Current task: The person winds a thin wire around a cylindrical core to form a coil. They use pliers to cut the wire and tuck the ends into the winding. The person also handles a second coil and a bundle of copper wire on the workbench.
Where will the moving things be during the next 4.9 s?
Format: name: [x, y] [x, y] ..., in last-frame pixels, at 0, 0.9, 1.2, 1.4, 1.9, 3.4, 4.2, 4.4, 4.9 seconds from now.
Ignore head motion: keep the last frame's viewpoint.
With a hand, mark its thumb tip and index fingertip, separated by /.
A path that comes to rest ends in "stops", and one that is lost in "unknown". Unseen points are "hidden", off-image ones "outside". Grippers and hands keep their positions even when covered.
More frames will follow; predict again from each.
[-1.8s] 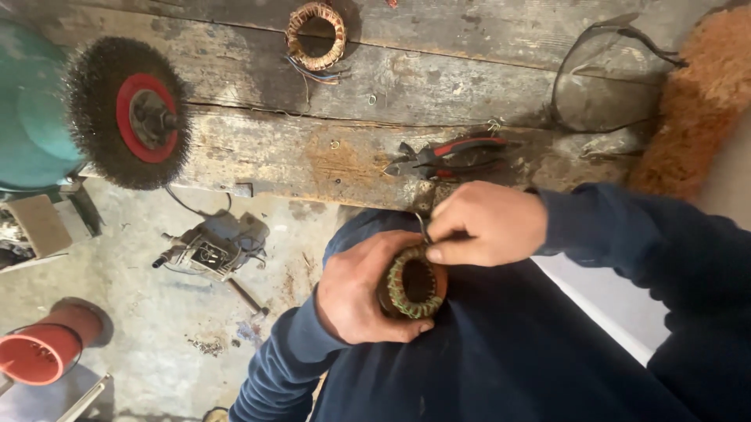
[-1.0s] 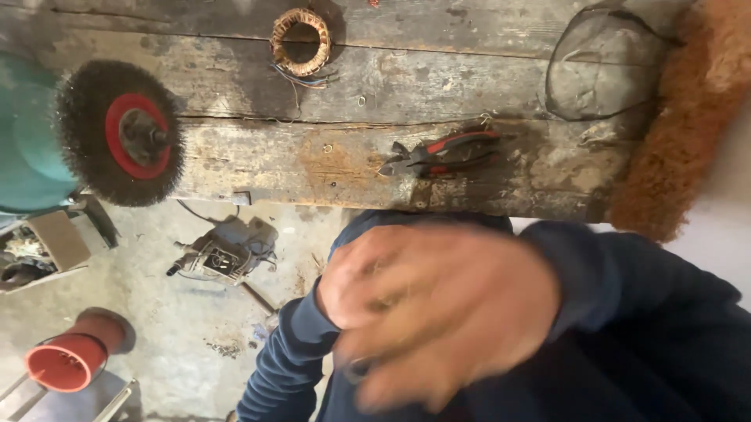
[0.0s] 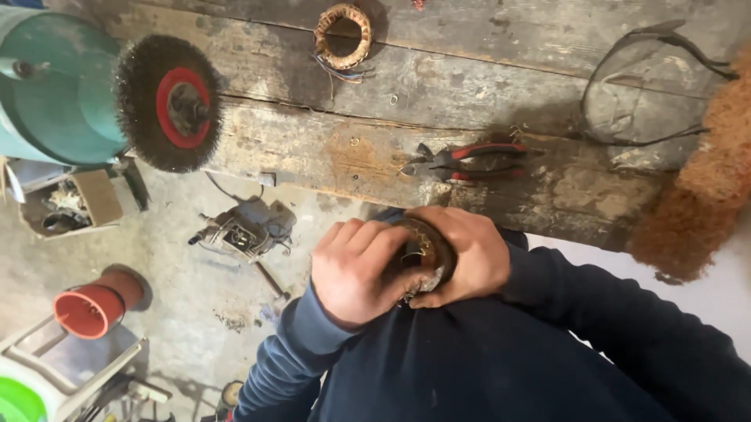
wire-wound cylindrical metal core (motor stator): [422, 258] [407, 245] [403, 247] [402, 246] [399, 259] [392, 255] [413, 249] [409, 250] [379, 266]
left hand: [422, 272]/[407, 235] [371, 265]/[362, 233] [418, 284]/[389, 203] [417, 275]/[383, 211] [380, 226]/[415, 200] [391, 237]/[398, 211] [416, 219]/[425, 208] [410, 220]/[422, 209] [392, 236]/[404, 237]
right hand: [417, 307]/[408, 216] [405, 281]/[409, 201] [414, 282]/[405, 209] [420, 287]/[418, 232] [423, 288]/[419, 242] [427, 261]/[415, 250] [463, 192]/[455, 167] [442, 243]/[427, 224] [454, 281]/[457, 273]

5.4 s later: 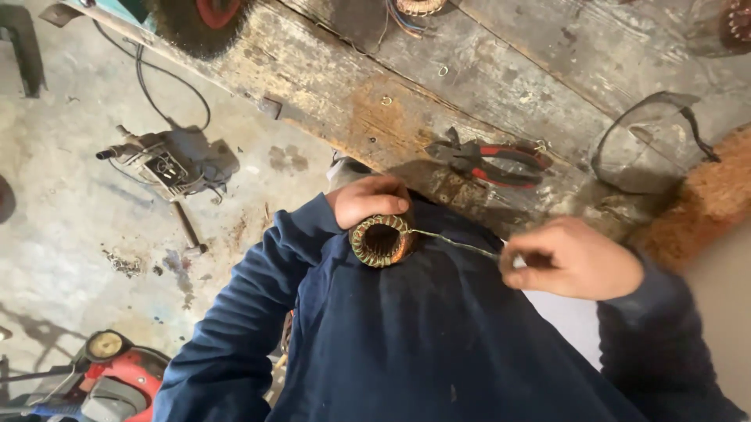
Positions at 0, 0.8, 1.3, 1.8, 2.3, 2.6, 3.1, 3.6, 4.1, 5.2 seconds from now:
wire-wound cylindrical metal core (motor stator): [381, 238] [392, 236] [393, 222] [401, 222] [394, 223] stops
left hand: [403, 205]/[408, 209] [414, 207]/[424, 203] [399, 182]/[414, 190] [424, 182]/[433, 187] [415, 184]/[427, 192] [414, 191]/[422, 192] [411, 196]/[420, 196] [414, 190]/[417, 187] [413, 193]/[419, 192] [409, 190]/[415, 187]
right hand: [514, 269]/[513, 265] [475, 104]/[468, 131] [432, 267]/[425, 239] [428, 236]/[421, 215] [439, 223]/[409, 214] [440, 229]/[436, 224] [431, 233]/[419, 204] [479, 207]/[474, 201] [430, 242]/[427, 229] [481, 262]/[496, 260]

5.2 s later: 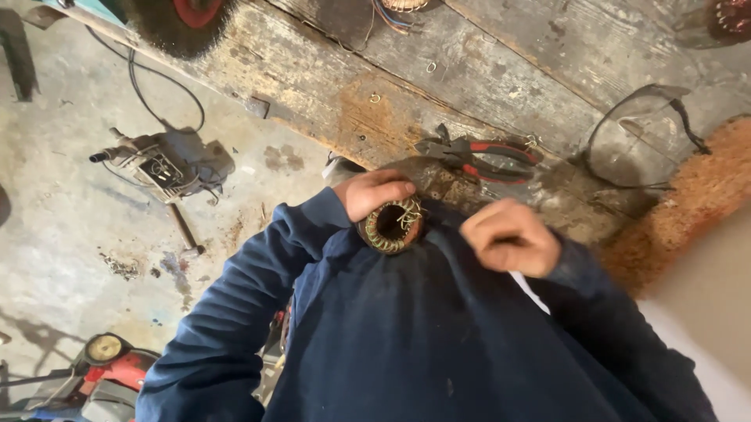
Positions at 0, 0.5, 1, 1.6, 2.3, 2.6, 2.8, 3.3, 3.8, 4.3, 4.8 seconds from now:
wire-wound cylindrical metal core (motor stator): [392, 224] [392, 226] [393, 226] [395, 226] [386, 220] [390, 191] [382, 165] [377, 175] [401, 212] [406, 227] [405, 224]
left hand: [406, 189]/[413, 186] [407, 188]/[413, 185] [411, 190]/[414, 188] [410, 189]/[412, 182] [394, 210]/[408, 186] [403, 212]/[395, 150] [394, 197]/[370, 126] [379, 184]/[352, 129] [406, 236]/[396, 172] [421, 259]/[413, 189] [412, 252]/[415, 187]
right hand: [479, 258]/[494, 256] [425, 229]/[420, 214] [471, 270]/[495, 256] [417, 237]/[433, 201] [564, 243]/[564, 242] [437, 247]/[464, 239] [406, 228]/[430, 232] [429, 215]/[438, 203] [590, 170]/[582, 156] [433, 247]/[435, 229] [430, 244]/[434, 221]

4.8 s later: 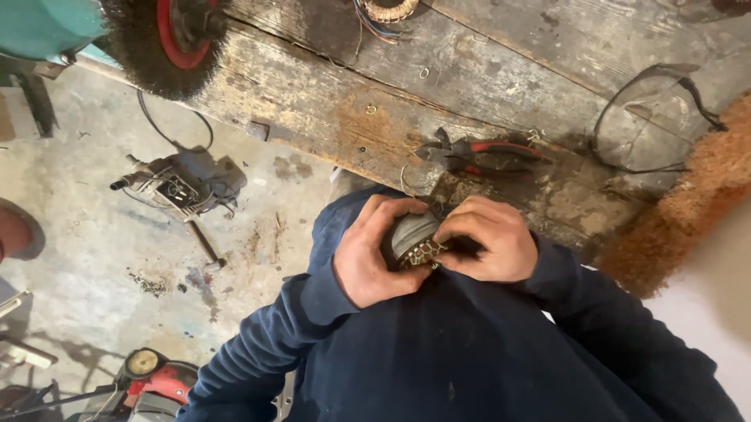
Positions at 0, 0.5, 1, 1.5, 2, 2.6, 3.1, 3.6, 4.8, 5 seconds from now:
wire-wound cylindrical metal core (motor stator): [414, 240] [416, 237] [424, 239] [420, 242] [423, 241] [421, 238] [425, 236] [429, 235] [426, 253] [426, 254]
left hand: [423, 269]/[420, 204] [418, 261]/[417, 199] [416, 260]/[432, 199] [416, 267]/[435, 204] [417, 265]/[439, 202] [418, 267]/[438, 198] [422, 262]/[440, 197] [431, 265]/[445, 182] [431, 287]/[441, 205] [427, 287]/[441, 204]
right hand: [442, 257]/[443, 234] [439, 253]/[458, 228] [471, 238]/[452, 230] [465, 247]/[447, 235] [468, 242]/[449, 236] [461, 254]/[450, 244] [449, 247]/[449, 234] [443, 291]/[432, 284] [457, 275]/[457, 258] [457, 278]/[457, 261]

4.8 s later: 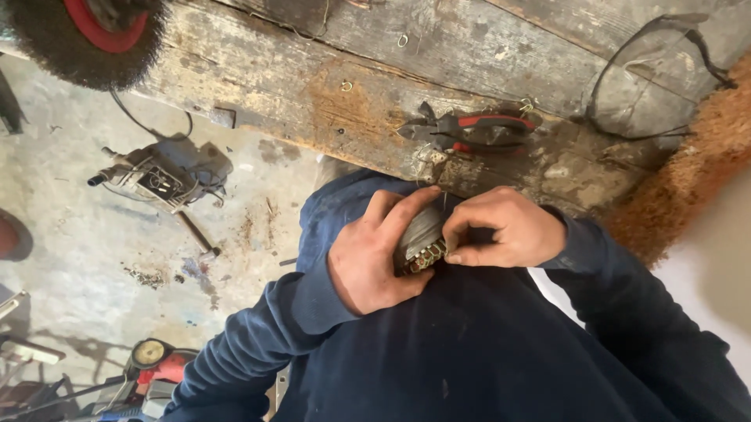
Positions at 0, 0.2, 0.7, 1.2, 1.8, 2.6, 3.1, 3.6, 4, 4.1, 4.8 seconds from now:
left hand: [425, 276]/[433, 189] [422, 277]/[433, 188] [426, 271]/[419, 182] [426, 270]/[419, 180] [425, 271]/[439, 185] [420, 267]/[432, 182] [421, 267]/[436, 180] [420, 266]/[438, 184] [420, 269]/[435, 186] stops
right hand: [454, 262]/[454, 244] [454, 264]/[454, 246] [448, 270]/[458, 246] [438, 263]/[450, 244] [469, 250]/[449, 241] [450, 251]/[453, 237] [453, 255]/[453, 234] [447, 254]/[456, 238] [452, 251]/[456, 241] [448, 249]/[453, 239] [445, 255]/[452, 241]

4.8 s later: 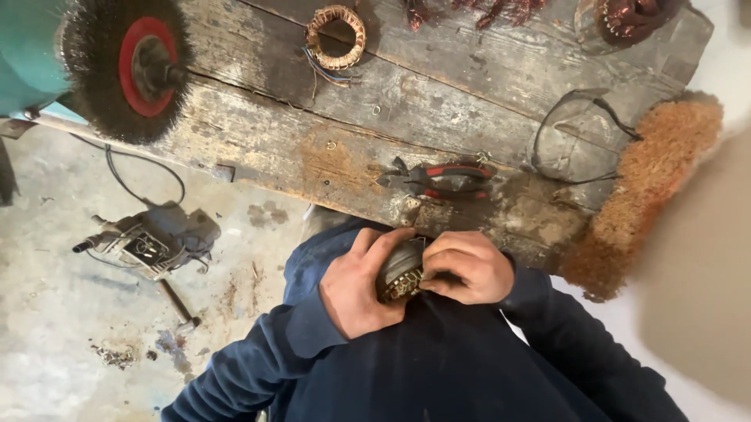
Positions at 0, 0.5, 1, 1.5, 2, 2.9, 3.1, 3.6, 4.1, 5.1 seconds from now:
wire-wound cylindrical metal core (motor stator): [401, 272] [399, 277] [402, 285] [405, 291] [402, 280] [394, 265] [394, 266] [395, 269] [393, 264] [378, 264]
left hand: [403, 304]/[412, 228] [401, 309]/[406, 231] [402, 314]/[416, 244] [404, 325]/[422, 241] [403, 308]/[404, 216] [390, 293]/[402, 212] [392, 291]/[401, 213] [391, 295]/[399, 214] [395, 287]/[398, 210] [371, 282]/[393, 215]
right hand: [424, 287]/[430, 273] [424, 288]/[420, 270] [441, 288]/[426, 286] [440, 299]/[427, 290] [423, 273]/[419, 262] [419, 275]/[417, 256] [412, 264]/[410, 248] [427, 249]/[431, 239] [417, 266]/[409, 252] [441, 207]/[444, 175]

